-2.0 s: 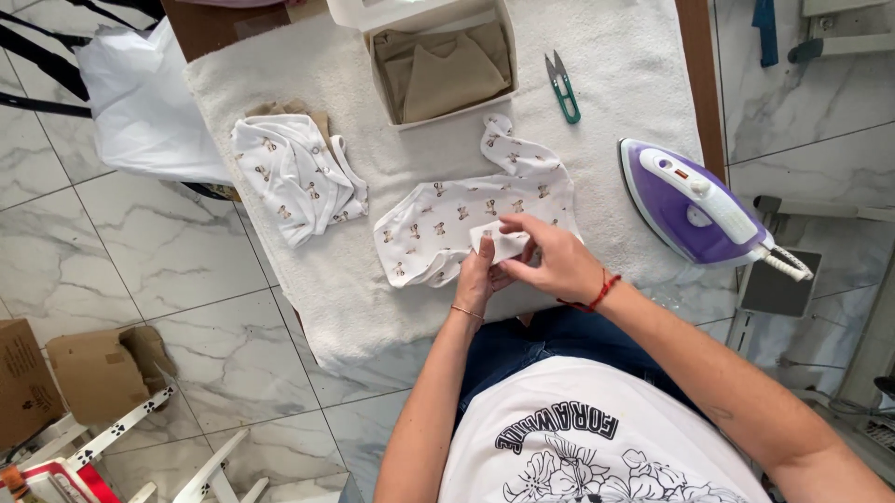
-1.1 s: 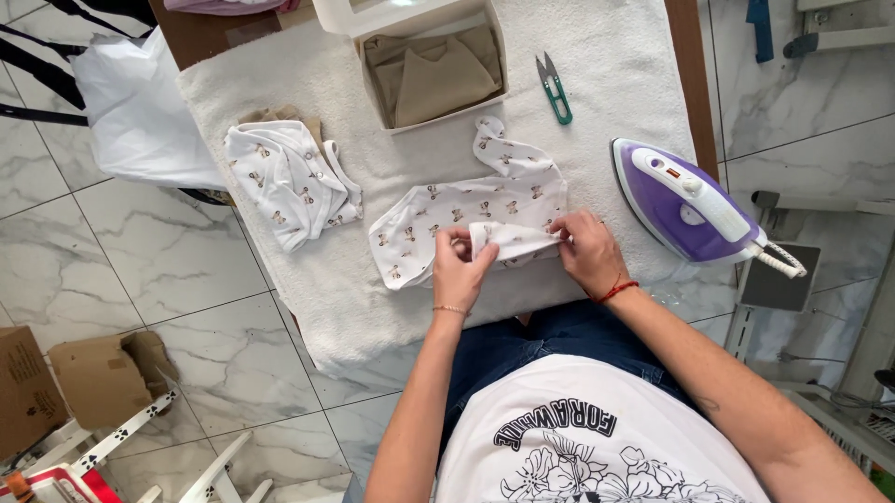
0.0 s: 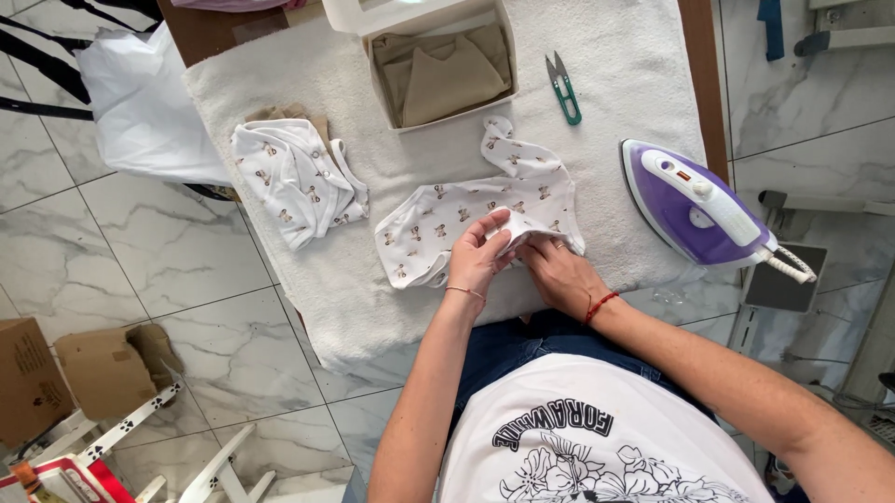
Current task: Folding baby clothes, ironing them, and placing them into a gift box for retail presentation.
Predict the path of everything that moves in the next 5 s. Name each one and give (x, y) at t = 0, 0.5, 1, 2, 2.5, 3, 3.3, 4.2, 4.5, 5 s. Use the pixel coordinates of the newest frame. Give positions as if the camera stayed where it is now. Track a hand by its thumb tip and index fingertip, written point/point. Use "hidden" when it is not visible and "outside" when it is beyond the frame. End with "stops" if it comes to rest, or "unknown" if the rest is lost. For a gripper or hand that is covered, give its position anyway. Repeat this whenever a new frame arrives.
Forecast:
white printed baby bodysuit: (480, 207) (480, 215) (480, 220) (486, 238) (489, 239) (485, 236) (475, 236) (511, 226) stops
left hand: (509, 232)/(505, 214) (478, 277)/(474, 252) (479, 294)/(456, 249) (455, 235)/(455, 236) (486, 216)/(469, 204) (466, 230)/(451, 206) (501, 236)/(481, 199) (457, 247)/(445, 237) (475, 244)/(443, 240) (485, 269)/(459, 268)
right hand: (531, 265)/(521, 249) (558, 258)/(555, 263) (541, 280)/(529, 237) (541, 230)/(549, 219) (541, 220)/(536, 207) (518, 205)/(527, 202) (506, 239)/(490, 213) (495, 247)/(497, 232) (474, 242)/(491, 229) (480, 237)/(474, 227)

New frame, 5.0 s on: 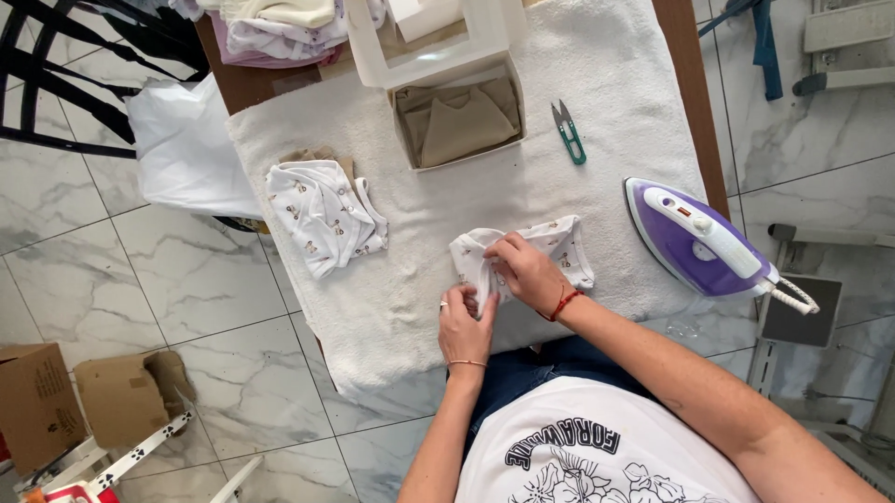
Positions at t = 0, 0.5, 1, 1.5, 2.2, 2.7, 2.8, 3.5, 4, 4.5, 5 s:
white printed baby bodysuit: (520, 258) (519, 256) (517, 256) (520, 257) (527, 255) (548, 245) (549, 244) (533, 224) (516, 236) stops
left hand: (499, 297)/(474, 295) (496, 304)/(495, 293) (489, 313)/(483, 319) (476, 316)/(472, 329) (492, 283)/(466, 278) (580, 293)/(558, 255) (570, 288)/(573, 260) (536, 252)/(534, 261) (465, 255)/(472, 259) (486, 259)/(482, 257) (473, 251)/(477, 253)
right hand: (494, 266)/(489, 257) (488, 264)/(490, 241) (493, 256)/(499, 250) (493, 274)/(488, 264) (498, 286)/(486, 271) (585, 227)/(565, 228) (572, 239)/(570, 228) (578, 222)/(558, 223) (553, 250)/(554, 246) (546, 251)/(543, 250) (562, 243)/(555, 248)

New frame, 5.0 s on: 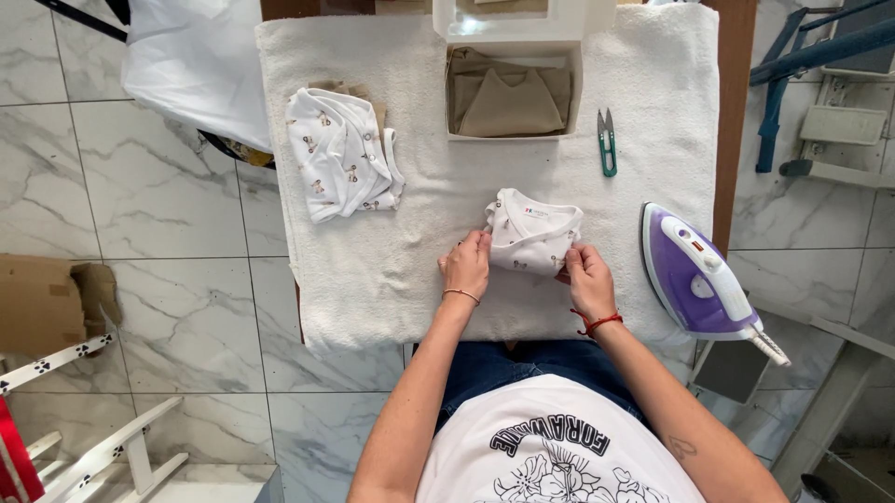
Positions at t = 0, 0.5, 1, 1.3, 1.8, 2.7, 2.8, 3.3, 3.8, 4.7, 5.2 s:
white printed baby bodysuit: (533, 233) (537, 232) (529, 237) (526, 238) (525, 235) (525, 237) (527, 227) (510, 89) (509, 82) (520, 48) (517, 90)
white gift box with window: (512, 80) (512, 80) (512, 80) (512, 80) (512, 80) (512, 80) (512, 80) (512, 80) (512, 80) (532, 82) (521, 92)
left hand: (487, 235)/(488, 239) (494, 234)/(488, 234) (466, 243)/(473, 240) (471, 262)/(474, 261) (477, 256)/(466, 261) (498, 214)/(479, 226) (501, 207)/(486, 223) (465, 84)/(468, 69) (472, 81)/(483, 53) (447, 105)/(475, 49) (459, 141)/(481, 92)
right hand: (572, 250)/(563, 254) (579, 246)/(575, 253) (557, 263)/(563, 266) (552, 276)/(554, 274) (566, 274)/(567, 276) (550, 231)/(566, 230) (554, 219)/(564, 219) (551, 71)/(562, 72) (527, 129)/(532, 61) (608, 82)/(587, 17) (585, 141)/(582, 80)

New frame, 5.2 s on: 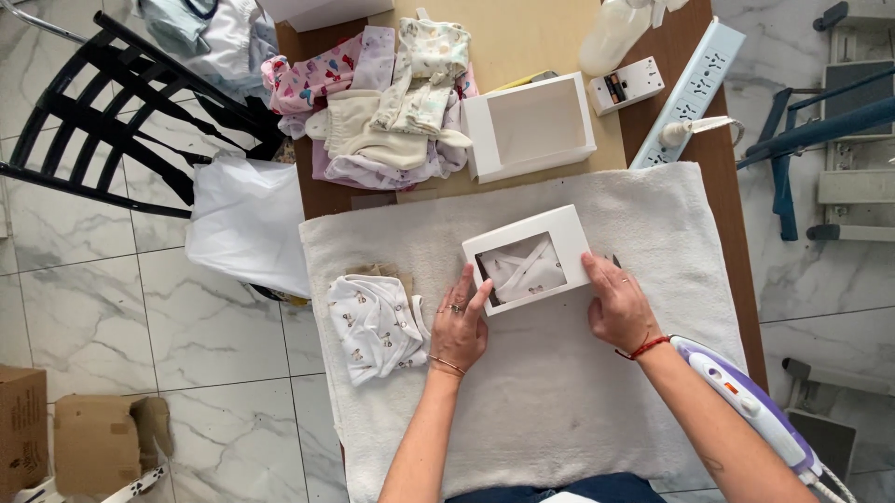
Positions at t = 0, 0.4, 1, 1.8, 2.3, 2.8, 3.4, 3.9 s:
white printed baby bodysuit: (523, 270) (520, 269) (510, 207) outside hidden hidden hidden hidden
white gift box with window: (527, 260) (529, 258) (514, 198) outside hidden hidden hidden hidden
white gift box with window: (529, 127) (529, 127) (529, 127) (529, 127) (537, 127) (548, 382) (536, 388) (546, 421)
left hand: (477, 313)/(491, 281) (492, 300)/(480, 289) (459, 292)/(437, 258) (470, 298)/(461, 265) (476, 297)/(472, 268) (483, 420)/(498, 376) (549, 481)/(485, 411) outside/(472, 422)
right hand: (594, 298)/(580, 256) (590, 279)/(586, 276) (577, 227)/(562, 211) outside (536, 177)/(498, 88) (592, 416)/(568, 396) (535, 463)/(576, 375) (634, 447)/(598, 387)

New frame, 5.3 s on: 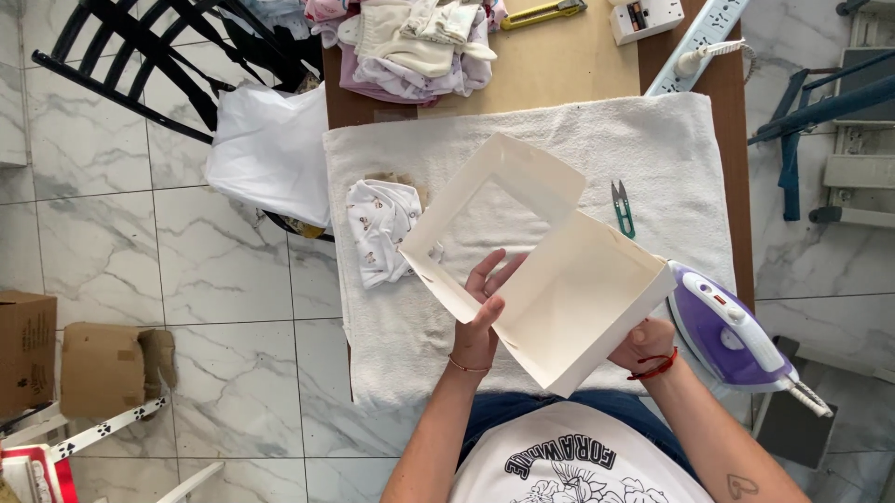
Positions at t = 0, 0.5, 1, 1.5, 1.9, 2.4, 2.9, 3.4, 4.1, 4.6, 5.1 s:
white gift box with window: (538, 265) (540, 265) (542, 323) (559, 335) (564, 351) (580, 369) (540, 287) (531, 318) stops
left hand: (499, 300)/(499, 249) (506, 284)/(498, 265) (495, 324)/(500, 303) (487, 336)/(500, 283) (501, 350)/(510, 307) (520, 367)/(529, 327) (510, 288)/(503, 275) (507, 318)/(500, 313) (506, 319)/(497, 310) (522, 319)/(501, 308) (514, 319)/(494, 309)
right hand: (651, 304)/(616, 266) (685, 316)/(619, 254) (723, 294)/(623, 246) (600, 314)/(586, 305) (589, 333)/(582, 318) (603, 356)/(598, 324) (562, 287)/(568, 280) (560, 306)/(568, 310) (546, 306)/(554, 309) (521, 314)/(556, 321) (534, 314)/(560, 317)

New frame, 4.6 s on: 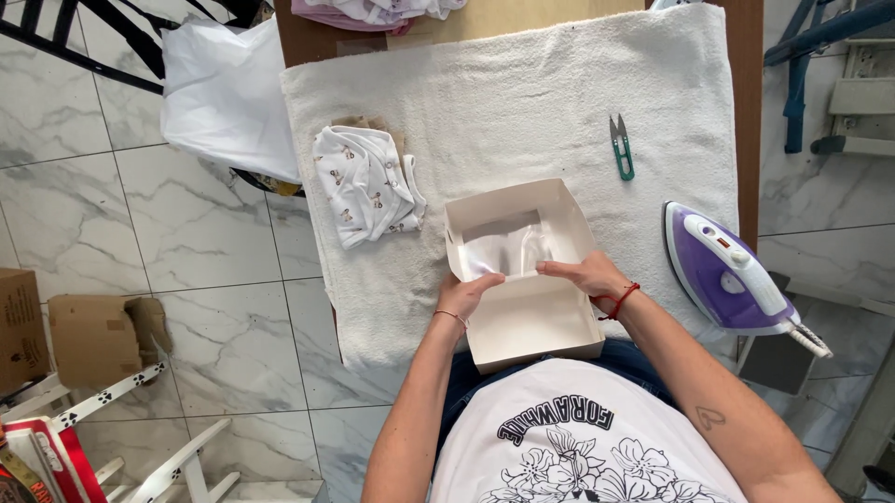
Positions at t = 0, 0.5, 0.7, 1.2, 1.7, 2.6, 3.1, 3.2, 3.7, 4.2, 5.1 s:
white gift box with window: (524, 277) (522, 279) (522, 277) (540, 273) (534, 252) (522, 86) stops
white printed baby bodysuit: (368, 184) (368, 184) (368, 184) (368, 184) (368, 184) (372, 184) (508, 252) (509, 248) (466, 256) (445, 247) (445, 247)
left hand: (513, 278)/(491, 267) (505, 279)/(483, 268) (507, 282)/(484, 267) (474, 283)/(470, 283) (487, 286)/(472, 263) (360, 194)/(347, 207) (497, 270)/(475, 247) (537, 296)/(498, 251) (448, 270)/(448, 272) (501, 266)/(479, 252) (478, 240)/(505, 235)
right hand: (512, 275)/(549, 279) (526, 274)/(553, 273) (536, 266)/(546, 266) (563, 261)/(566, 267) (548, 265)/(573, 267) (616, 127)/(628, 107) (516, 257)/(534, 266) (526, 266)/(528, 259) (568, 270)/(594, 233) (537, 282)/(549, 279) (512, 295)/(520, 268)

